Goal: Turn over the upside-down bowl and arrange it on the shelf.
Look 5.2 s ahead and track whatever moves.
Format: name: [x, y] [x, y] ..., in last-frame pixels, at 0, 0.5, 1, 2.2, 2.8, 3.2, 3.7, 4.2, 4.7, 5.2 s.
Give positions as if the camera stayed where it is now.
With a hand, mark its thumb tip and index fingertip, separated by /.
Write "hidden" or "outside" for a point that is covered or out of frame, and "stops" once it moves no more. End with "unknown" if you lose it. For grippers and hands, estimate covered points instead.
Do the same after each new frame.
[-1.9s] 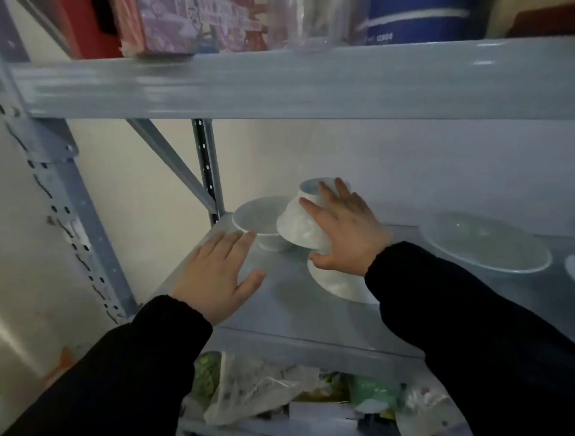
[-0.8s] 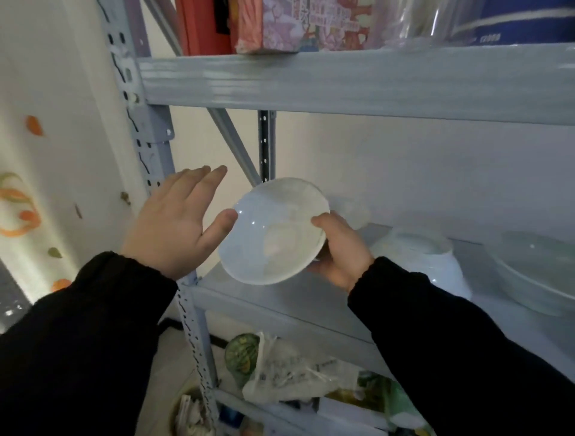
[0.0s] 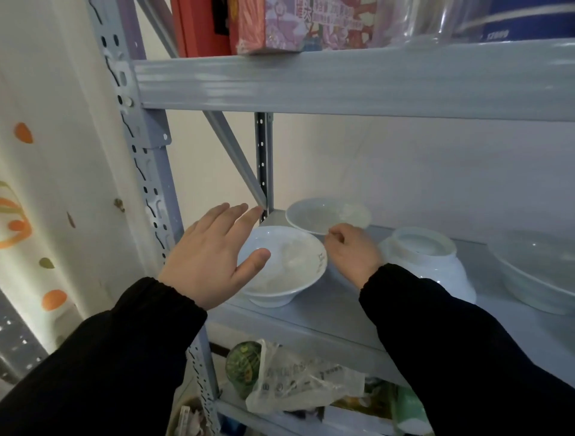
white ceramic bowl: [425, 262] [425, 262] [425, 262] [533, 323] [499, 325] [484, 244] [443, 248] [424, 239] [421, 236] [414, 233]
left hand: [264, 247]/[255, 209] [281, 241]/[273, 205] [325, 244]/[313, 208] [470, 401]/[450, 288] [447, 379]/[465, 286] [471, 268]/[434, 205] [415, 247]/[406, 243] [402, 250]/[398, 238] [410, 243]/[397, 237] [501, 299]/[470, 251]
right hand: [330, 237]/[327, 239] [337, 236]/[325, 229] [345, 242]/[344, 198] [551, 330]/[525, 256] [536, 322]/[509, 260] [543, 304]/[528, 241] [546, 315]/[525, 251] [543, 321]/[520, 253] [538, 321]/[516, 256] [520, 318]/[516, 254]

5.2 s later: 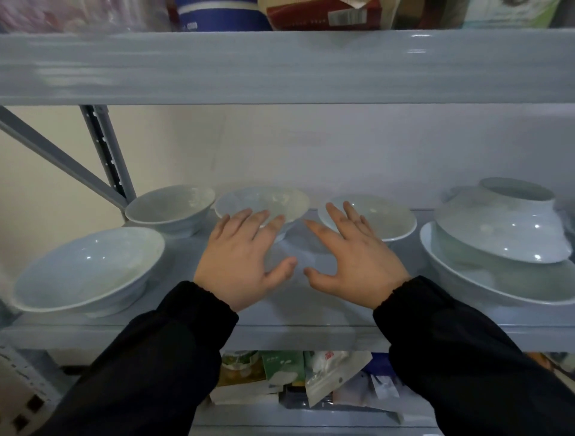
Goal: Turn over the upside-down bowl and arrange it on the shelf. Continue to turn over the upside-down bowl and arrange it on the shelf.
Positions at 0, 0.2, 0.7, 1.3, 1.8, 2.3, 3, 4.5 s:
white ceramic bowl: [373, 219] [373, 219] [373, 219] [376, 222] [363, 212] stops
white ceramic bowl: [505, 220] [505, 220] [505, 220] [505, 220] [505, 220] [505, 220] [505, 220] [480, 170]
left hand: [290, 256]/[277, 220] [295, 269]/[281, 235] [326, 296]/[312, 258] [361, 300]/[331, 260] [335, 287]/[308, 251] [346, 269]/[326, 235] [479, 270]/[451, 228] [486, 226]/[485, 151]
right hand: [305, 268]/[306, 216] [320, 277]/[326, 224] [357, 308]/[366, 245] [358, 291]/[365, 236] [348, 275]/[356, 223] [353, 272]/[362, 217] [555, 304]/[573, 240] [570, 287]/[551, 212]

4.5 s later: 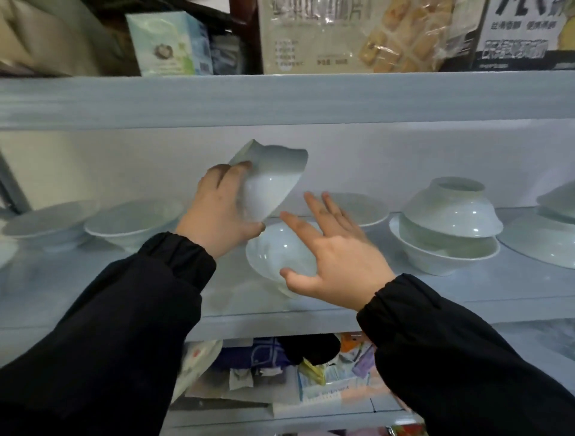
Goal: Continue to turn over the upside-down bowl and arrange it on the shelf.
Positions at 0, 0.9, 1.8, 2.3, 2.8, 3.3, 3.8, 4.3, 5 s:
white ceramic bowl: [268, 178] [44, 273] [61, 277] stops
white ceramic bowl: [283, 256] [283, 256] [283, 256] [283, 256] [283, 256] [293, 260] [224, 266] [189, 264] [193, 264]
left hand: [262, 224]/[249, 163] outside/[6, 291] [39, 272]/[10, 245] [183, 253]/[178, 233] [257, 266]/[248, 241] [230, 283]/[213, 260] [152, 293]/[145, 264] [101, 293]/[104, 266] [100, 291]/[107, 261]
right hand: [284, 267]/[283, 209] [99, 304]/[98, 240] [120, 298]/[118, 241] [218, 275]/[222, 221] [287, 291]/[291, 242] [285, 292]/[289, 298] [206, 302]/[215, 307] [164, 303]/[175, 307] [161, 303]/[174, 303]

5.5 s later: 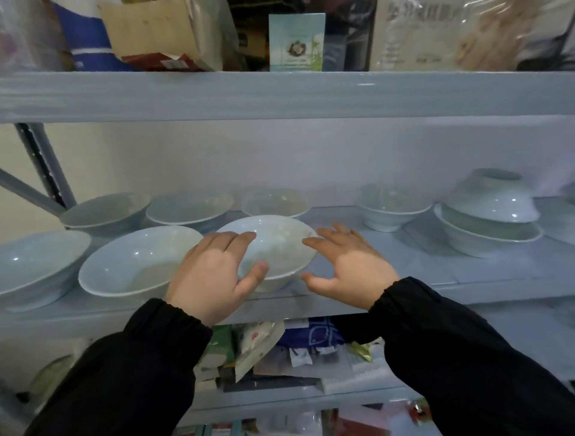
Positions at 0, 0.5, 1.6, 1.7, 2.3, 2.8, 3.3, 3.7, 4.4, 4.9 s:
white ceramic bowl: [394, 207] [394, 207] [394, 207] [395, 203] [374, 205] [354, 203] stops
white bowl with blue lettering: [491, 196] [491, 196] [491, 196] [491, 196] [491, 196] [491, 196] [491, 196] [476, 197] [469, 184] [410, 175]
left hand: [262, 259]/[250, 236] [381, 261]/[356, 235] [420, 227]/[401, 205] [410, 225]/[399, 202] [371, 222]/[375, 224] [347, 218]/[352, 218] [441, 219]/[427, 195] [464, 224]/[435, 206] [474, 244]/[433, 224] [419, 254]/[377, 230]
right hand: [302, 273]/[302, 236] [420, 280]/[415, 242] [476, 249]/[465, 219] [469, 245]/[460, 215] [443, 238]/[435, 210] [449, 239]/[440, 209] [499, 235]/[492, 205] [511, 218]/[500, 188] [501, 214]/[485, 185] [457, 196]/[459, 159]

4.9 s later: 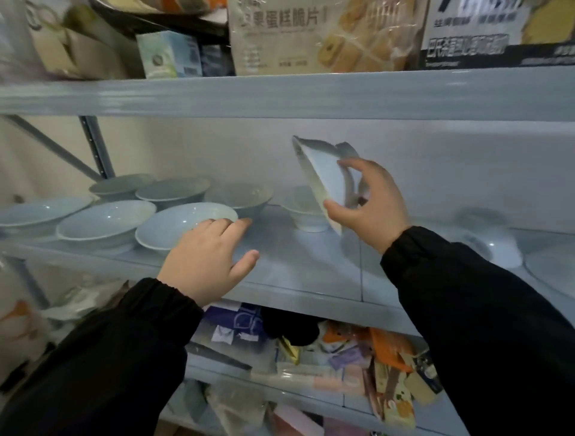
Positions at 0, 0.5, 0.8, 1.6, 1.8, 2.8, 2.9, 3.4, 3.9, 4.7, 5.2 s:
white bowl with blue lettering: [327, 180] [286, 242] [283, 243] [274, 240] stops
white ceramic bowl: [440, 236] [440, 236] [440, 236] [440, 236] [440, 236] [440, 236] [440, 236] [438, 243] [410, 232] [400, 215] [402, 216]
left hand: [256, 249]/[244, 224] [210, 258]/[206, 232] [212, 262]/[209, 236] [321, 269]/[317, 241] [370, 274]/[357, 245] [519, 288]/[481, 252] [521, 285]/[487, 250] [486, 277]/[476, 259] [426, 255]/[445, 238] [403, 234]/[422, 226] [440, 245]/[434, 211]
right hand: [327, 202]/[339, 165] [323, 234]/[313, 234] [316, 243]/[310, 235] [393, 262]/[411, 216] [440, 281]/[455, 234] [539, 293]/[531, 240] [541, 292]/[531, 239] [540, 281]/[532, 231] [503, 271]/[497, 227] [482, 260]/[472, 223] [484, 264]/[480, 226]

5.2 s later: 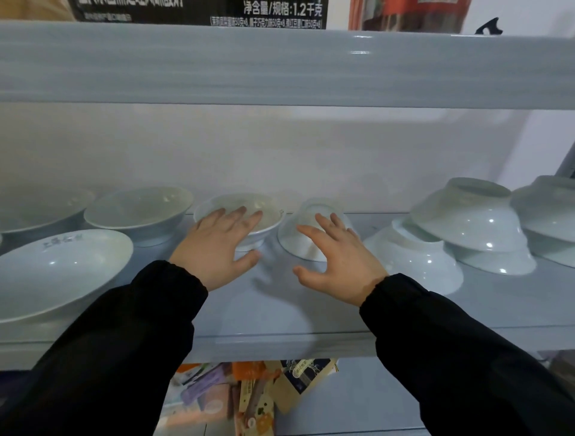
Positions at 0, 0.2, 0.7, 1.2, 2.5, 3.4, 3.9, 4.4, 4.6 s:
white ceramic bowl: [314, 229] [314, 229] [316, 233] [315, 255] [317, 305] [186, 289] [165, 286] stops
left hand: [257, 252]/[257, 211] [258, 268]/[253, 221] [252, 288]/[243, 246] [274, 295]/[262, 253] [273, 326]/[252, 275] [120, 312]/[116, 254] [98, 323]/[108, 266] [146, 326]/[158, 264] [214, 330]/[220, 270]
right hand: [295, 268]/[299, 224] [298, 268]/[304, 223] [296, 260]/[303, 216] [303, 288]/[306, 234] [318, 349]/[293, 286] [247, 277]/[243, 245] [239, 279]/[226, 255] [253, 272]/[280, 240] [293, 302]/[315, 248]

